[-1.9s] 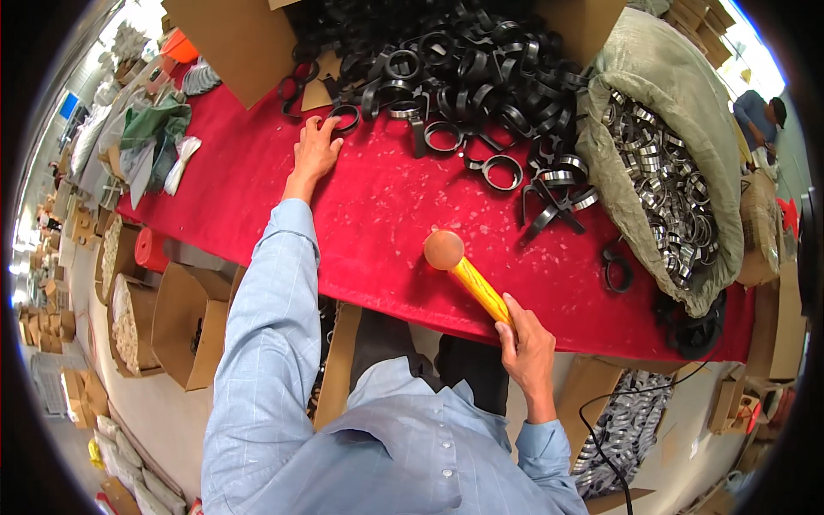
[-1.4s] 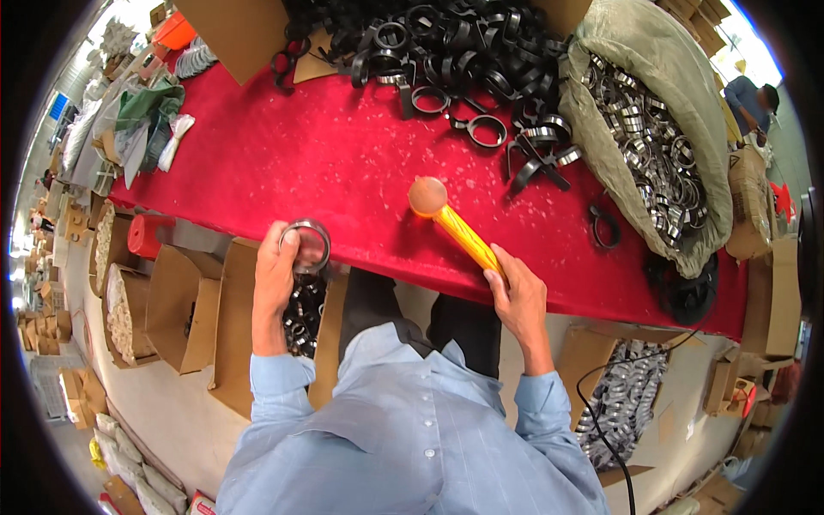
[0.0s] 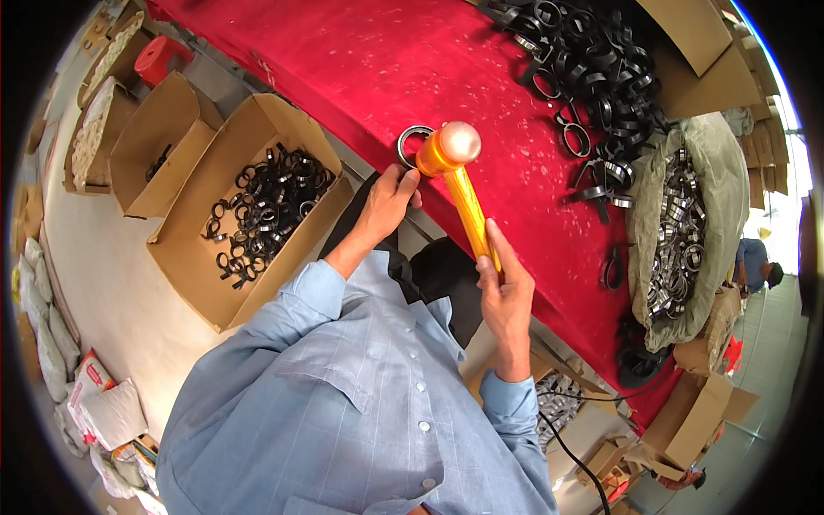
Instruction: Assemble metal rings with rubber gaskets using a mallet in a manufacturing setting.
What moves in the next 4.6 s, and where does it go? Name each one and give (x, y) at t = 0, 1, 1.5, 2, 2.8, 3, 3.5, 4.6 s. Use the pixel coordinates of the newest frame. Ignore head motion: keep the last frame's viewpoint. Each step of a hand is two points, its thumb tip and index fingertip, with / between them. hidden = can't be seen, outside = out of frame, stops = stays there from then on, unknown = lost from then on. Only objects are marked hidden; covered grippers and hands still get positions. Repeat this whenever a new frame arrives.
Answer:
orange mallet with yellow handle: (461, 189) (503, 159) (526, 157) (478, 214) (520, 209) (538, 222) (548, 219) (490, 226)
black handled ring with metal insert: (416, 148) (423, 157) (420, 151) (421, 153) (329, 160) hidden hidden hidden
black handled ring with metal insert: (574, 139) (574, 139) (574, 139) (574, 139) (574, 139) (574, 139) (566, 130) (442, 162)
left hand: (413, 172)/(410, 184) (403, 165)/(396, 198) (397, 160)/(392, 192) (398, 159)/(395, 189) (302, 182)/(296, 191) (275, 164)/(264, 153) (532, 115)/(555, 111) (418, 183)/(416, 209)
right hand: (483, 260)/(493, 224) (522, 216)/(528, 183) (523, 236)/(537, 203) (480, 275)/(502, 243) (519, 272)/(540, 248) (534, 280)/(555, 260) (536, 275)/(555, 258) (492, 297)/(505, 262)

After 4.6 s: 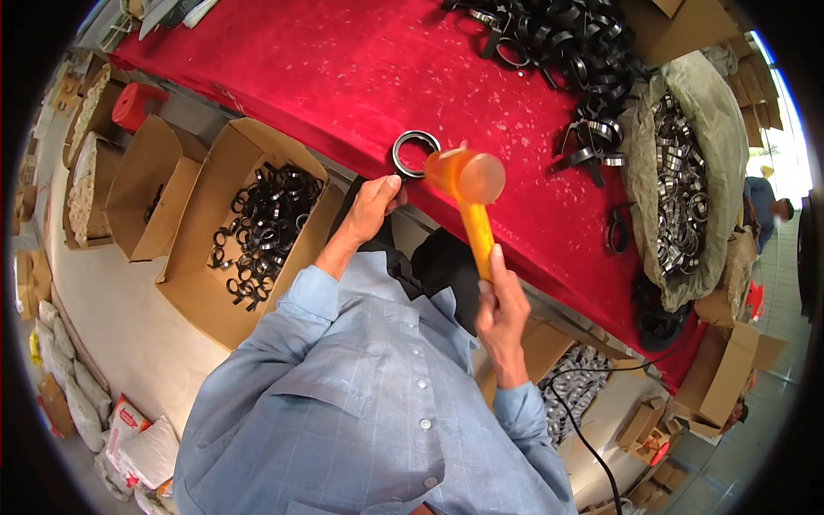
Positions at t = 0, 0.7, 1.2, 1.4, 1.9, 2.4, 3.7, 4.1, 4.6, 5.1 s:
orange mallet with yellow handle: (472, 210) (476, 99) (544, 122) (508, 150) (475, 200) (501, 208) (597, 236) (604, 246) (606, 249) (579, 214)
black handled ring with metal insert: (592, 133) (592, 133) (592, 133) (592, 133) (592, 133) (592, 133) (592, 133) (587, 127) (435, 119) (420, 166)
left hand: (395, 179)/(399, 205) (402, 174)/(399, 208) (397, 176)/(393, 210) (396, 177)/(391, 212) (393, 176)/(389, 209) (383, 188)/(388, 209) (539, 167)/(541, 145) (558, 125)/(577, 110) (400, 130)/(399, 110) (396, 182)/(399, 186)
right hand: (488, 283)/(493, 245) (520, 189)/(522, 136) (536, 207)/(553, 167) (520, 225)/(531, 186) (491, 264)/(511, 230) (503, 283)/(520, 250) (568, 282)/(584, 269) (575, 282)/(587, 270) (580, 281)/(589, 270) (561, 300)/(585, 268)

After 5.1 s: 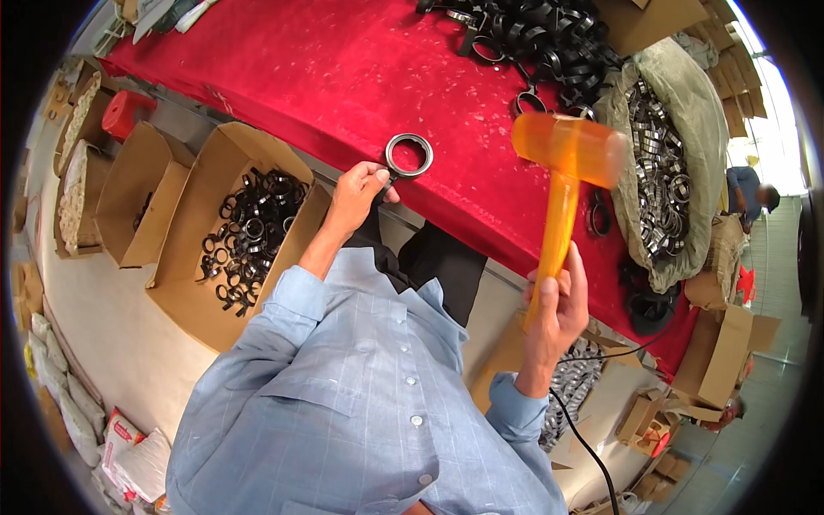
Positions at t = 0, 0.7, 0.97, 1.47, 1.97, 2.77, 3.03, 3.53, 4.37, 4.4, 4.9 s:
orange mallet with yellow handle: (563, 193) (487, 159) (470, 140) (482, 157) (507, 163) (509, 217) (486, 185) (523, 190) (521, 189) (522, 190) (561, 159)
black handled ring with metal insert: (475, 17) (475, 17) (475, 17) (475, 17) (475, 17) (475, 17) (475, 17) (475, 17) (444, 40) (441, 48) (399, 140)
left hand: (385, 172)/(388, 177) (403, 175)/(406, 194) (400, 175)/(400, 195) (398, 169)/(394, 193) (395, 171)/(393, 196) (387, 184)/(394, 192) (394, 187)/(401, 191) (234, 197)/(223, 194) (434, 61)/(433, 63) (426, 75)/(425, 76) (384, 177)/(385, 184)
right hand: (551, 277)/(572, 246) (501, 244)/(525, 201) (500, 213)/(505, 172) (509, 214)/(515, 177) (512, 237)/(530, 202) (498, 280)/(517, 252) (492, 262)/(507, 224) (531, 250)/(549, 222) (530, 249)/(549, 219) (531, 248)/(550, 219) (556, 246)/(578, 210)

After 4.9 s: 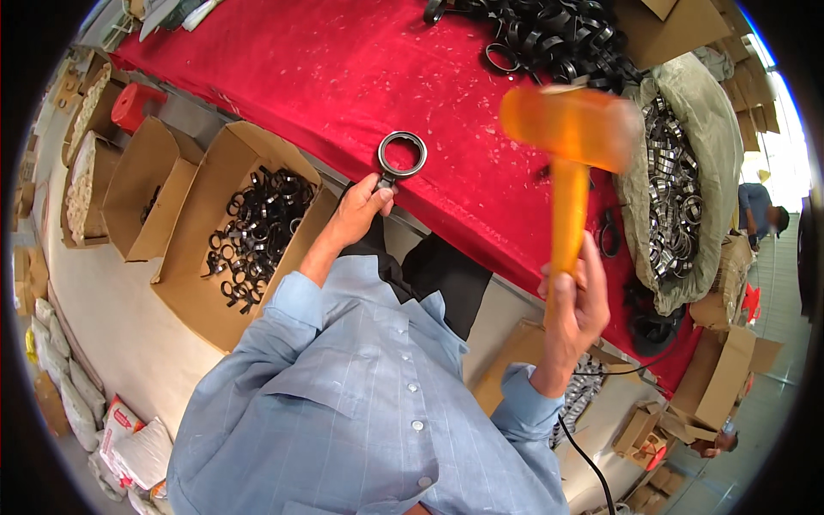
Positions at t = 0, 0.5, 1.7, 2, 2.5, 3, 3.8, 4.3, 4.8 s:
orange mallet with yellow handle: (569, 180) (534, 157) (498, 151) (474, 180) (493, 141) (503, 138) (518, 186) (523, 208) (495, 196)
black handled ring with metal insert: (402, 153) (398, 158) (398, 156) (400, 155) (391, 162) (394, 159) (354, 172) hidden hidden
left hand: (387, 188)/(389, 195) (392, 191)/(381, 202) (389, 174)/(390, 201) (386, 172)/(386, 199) (380, 172)/(380, 199) (380, 173)/(378, 200) (339, 186)/(343, 209) (241, 190)/(231, 191) (551, 98)/(540, 91)
right hand: (558, 272)/(584, 235) (524, 260)/(554, 216) (507, 226)/(521, 188) (499, 243)/(520, 205) (519, 195)/(521, 161) (513, 208)/(521, 174) (520, 252)/(535, 225) (531, 258)/(546, 238) (507, 261)/(530, 234)

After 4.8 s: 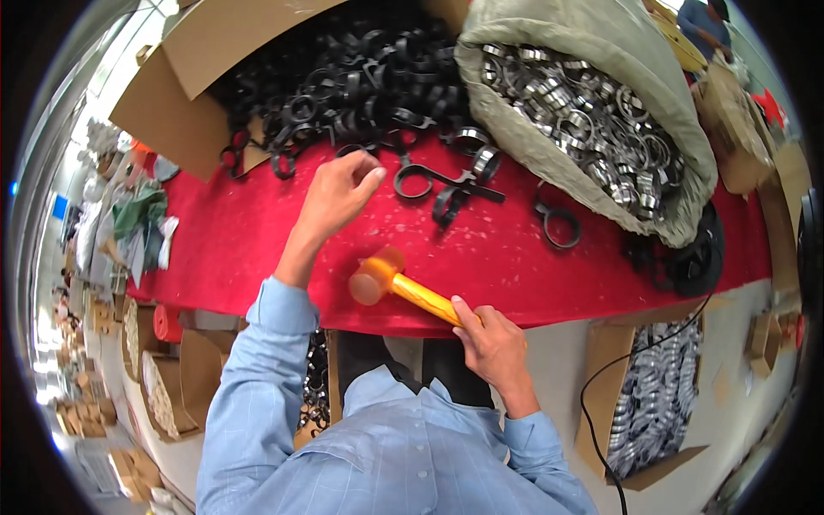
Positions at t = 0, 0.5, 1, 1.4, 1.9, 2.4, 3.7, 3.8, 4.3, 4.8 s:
orange mallet with yellow handle: (406, 290) (418, 281) (420, 280) (436, 261) (369, 313) (309, 314) (383, 296) (387, 270) (395, 297) (425, 284)
black handled ring with metal insert: (470, 139) (473, 141) (432, 126) (321, 296) (331, 296) (334, 297) (331, 299) (329, 298) (326, 302) (286, 349)
left hand: (381, 176)/(376, 175) (455, 157)/(450, 135) (405, 155)/(393, 152) (329, 324)/(336, 327) (338, 324)/(347, 330) (339, 322)/(347, 333) (331, 316)/(349, 328) (329, 317)/(348, 330) (326, 318)/(345, 331) (282, 362)/(292, 367)
right hand: (460, 332)/(457, 300) (464, 327)/(469, 292) (465, 324)/(469, 292) (477, 310)/(478, 287) (413, 372)/(394, 345) (374, 349)/(336, 321) (418, 343)/(415, 304) (423, 340)/(420, 299) (425, 361)/(413, 330) (470, 334)/(461, 303)

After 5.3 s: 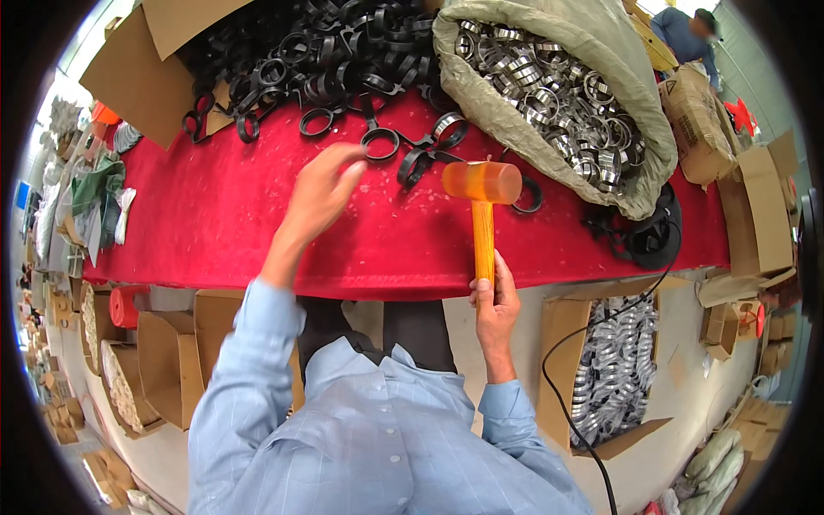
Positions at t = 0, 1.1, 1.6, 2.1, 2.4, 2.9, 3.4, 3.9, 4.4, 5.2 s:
orange mallet with yellow handle: (483, 216) (483, 213) (368, 274) (291, 271) (274, 147) (319, 226) (355, 228) (373, 206) stops
black handled ring with metal insert: (449, 129) (298, 251) (307, 267) (310, 264) (309, 260) (313, 265) (295, 274) (255, 242) (273, 211) (278, 202)
left hand: (360, 170)/(360, 156) (303, 278)/(322, 294) (307, 298)/(328, 309) (309, 296)/(326, 312) (308, 290)/(326, 310) (309, 284)/(325, 314) (298, 287)/(312, 311) (252, 264)/(278, 283) (271, 235)/(285, 254) (279, 224)/(287, 239)
right hand: (481, 281)/(492, 254) (483, 271)/(492, 243) (407, 336)/(398, 301) (356, 323)/(329, 290) (332, 261)/(325, 201) (374, 274)/(371, 225) (399, 292)/(395, 252) (420, 233)/(417, 207) (438, 244)/(449, 214) (432, 239)/(447, 211)

